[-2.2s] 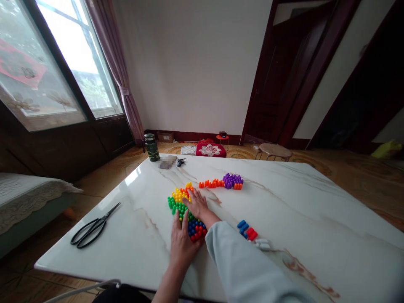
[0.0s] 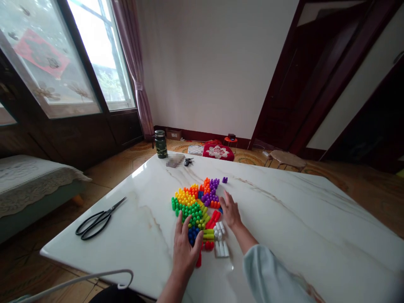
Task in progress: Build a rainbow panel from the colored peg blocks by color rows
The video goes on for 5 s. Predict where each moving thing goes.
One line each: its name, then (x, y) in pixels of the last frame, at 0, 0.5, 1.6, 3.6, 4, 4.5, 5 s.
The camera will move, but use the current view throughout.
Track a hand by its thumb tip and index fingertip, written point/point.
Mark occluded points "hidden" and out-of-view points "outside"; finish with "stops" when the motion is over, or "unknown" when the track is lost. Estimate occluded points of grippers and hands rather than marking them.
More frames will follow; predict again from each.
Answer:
pile of colored peg blocks: (199, 212) (198, 214) (196, 215) (196, 215) (195, 215) (199, 216) (218, 219)
left hand: (197, 230)/(191, 216) (196, 229)/(190, 217) (196, 229)/(191, 217) (42, 295)/(29, 273) (180, 206)/(171, 197) (200, 197)/(194, 188) (223, 197)/(221, 193)
right hand: (219, 197)/(222, 191) (220, 204)/(220, 199) (214, 208)/(217, 201) (207, 254)/(219, 228) (220, 226)/(231, 212) (208, 202)/(213, 191) (230, 205)/(232, 196)

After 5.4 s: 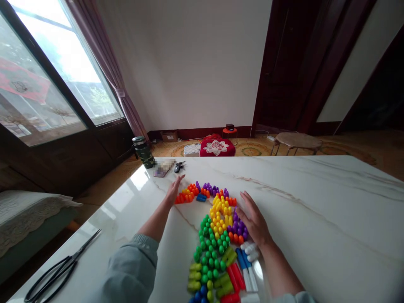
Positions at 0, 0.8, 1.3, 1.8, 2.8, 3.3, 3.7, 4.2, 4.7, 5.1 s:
pile of colored peg blocks: (218, 240) (222, 253) (222, 257) (225, 253) (224, 239) (223, 240) (224, 248) (225, 265) (226, 269) (225, 273)
left hand: (181, 176)/(185, 175) (200, 211)/(200, 198) outside/(202, 273) (230, 262)/(225, 227) (227, 216)/(218, 192) (206, 194)/(209, 189) (206, 197)/(194, 186) (209, 196)/(213, 191) (212, 253)/(214, 214) (219, 236)/(216, 209)
right hand: (238, 207)/(239, 194) (243, 196)/(237, 191) (241, 242)/(243, 218) (233, 252)/(229, 220) (226, 200)/(225, 188) (233, 193)/(226, 192) (209, 189)/(212, 177) (216, 222)/(216, 203) (224, 234)/(222, 215) (225, 225)/(219, 207)

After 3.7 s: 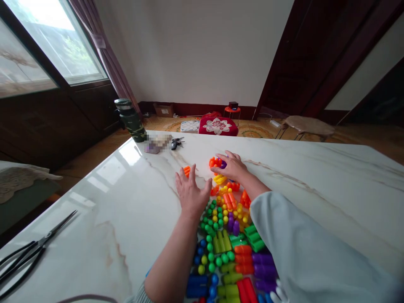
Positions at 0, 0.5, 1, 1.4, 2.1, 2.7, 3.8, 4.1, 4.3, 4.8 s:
pile of colored peg blocks: (227, 236) (233, 260) (230, 258) (231, 266) (234, 252) (229, 220) (229, 222) (224, 212) (225, 211) (221, 216)
left hand: (210, 179)/(196, 166) (218, 180)/(220, 173) (216, 244)/(220, 200) (227, 228)/(226, 196) outside (206, 269)/(182, 230) (223, 283)/(201, 231) (222, 277)/(202, 233) stops
right hand: (212, 170)/(216, 157) (225, 211)/(225, 188) (231, 223)/(229, 202) (235, 215)/(229, 194) outside (353, 289)/(351, 265) (262, 188)/(252, 185) (231, 167)/(235, 161) (226, 163)/(230, 156) (212, 160)/(215, 166)

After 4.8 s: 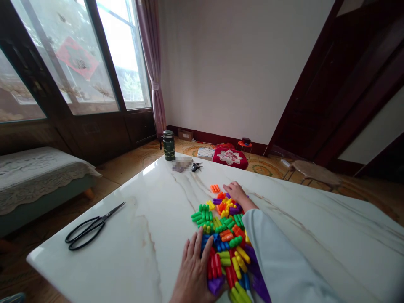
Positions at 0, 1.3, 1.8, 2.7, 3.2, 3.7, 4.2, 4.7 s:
pile of colored peg blocks: (225, 237) (227, 235) (233, 246) (234, 248) (234, 247) (226, 244) stops
left hand: (221, 280)/(213, 239) (223, 281)/(213, 239) (219, 274)/(213, 244) outside (235, 271)/(237, 257) (215, 232)/(224, 219) (227, 225)/(233, 217) (233, 217)/(239, 211)
right hand: (224, 186)/(225, 192) (218, 192)/(215, 189) (274, 261)/(273, 249) (277, 293)/(277, 273) stops

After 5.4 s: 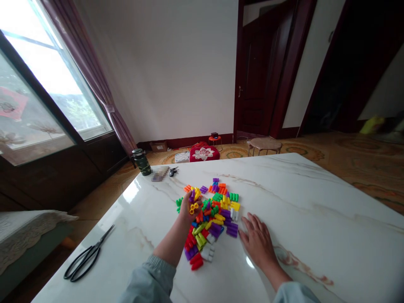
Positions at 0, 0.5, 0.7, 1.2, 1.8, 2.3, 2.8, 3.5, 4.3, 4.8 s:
pile of colored peg blocks: (207, 218) (207, 218) (207, 218) (208, 219) (210, 221) (209, 222) (209, 222) (209, 223) (206, 222) (214, 224)
left hand: (195, 189)/(197, 197) (199, 192)/(199, 192) (199, 189)/(198, 187) (192, 170)/(196, 168) (212, 193)/(218, 182) unknown

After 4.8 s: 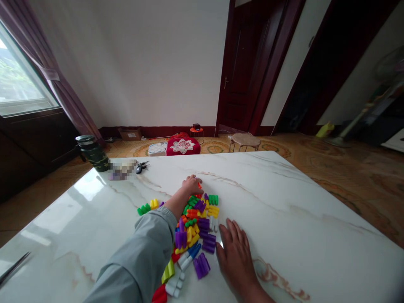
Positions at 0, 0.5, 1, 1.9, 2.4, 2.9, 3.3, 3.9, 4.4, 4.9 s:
pile of colored peg blocks: (188, 231) (180, 235) (179, 232) (180, 233) (182, 233) (184, 229) (186, 229) (183, 231) stops
left hand: (203, 193)/(202, 183) (181, 209)/(183, 199) (153, 256)/(139, 239) (153, 211)/(151, 200) (143, 247)/(142, 232) stops
right hand: (223, 244)/(221, 227) (221, 242)/(221, 226) (222, 241)/(222, 227) (221, 240)/(222, 226) (221, 233)/(220, 225) (207, 186)/(207, 195) (196, 181)/(197, 180) (186, 180)/(187, 181) (225, 229)/(223, 219) (224, 233)/(221, 222)

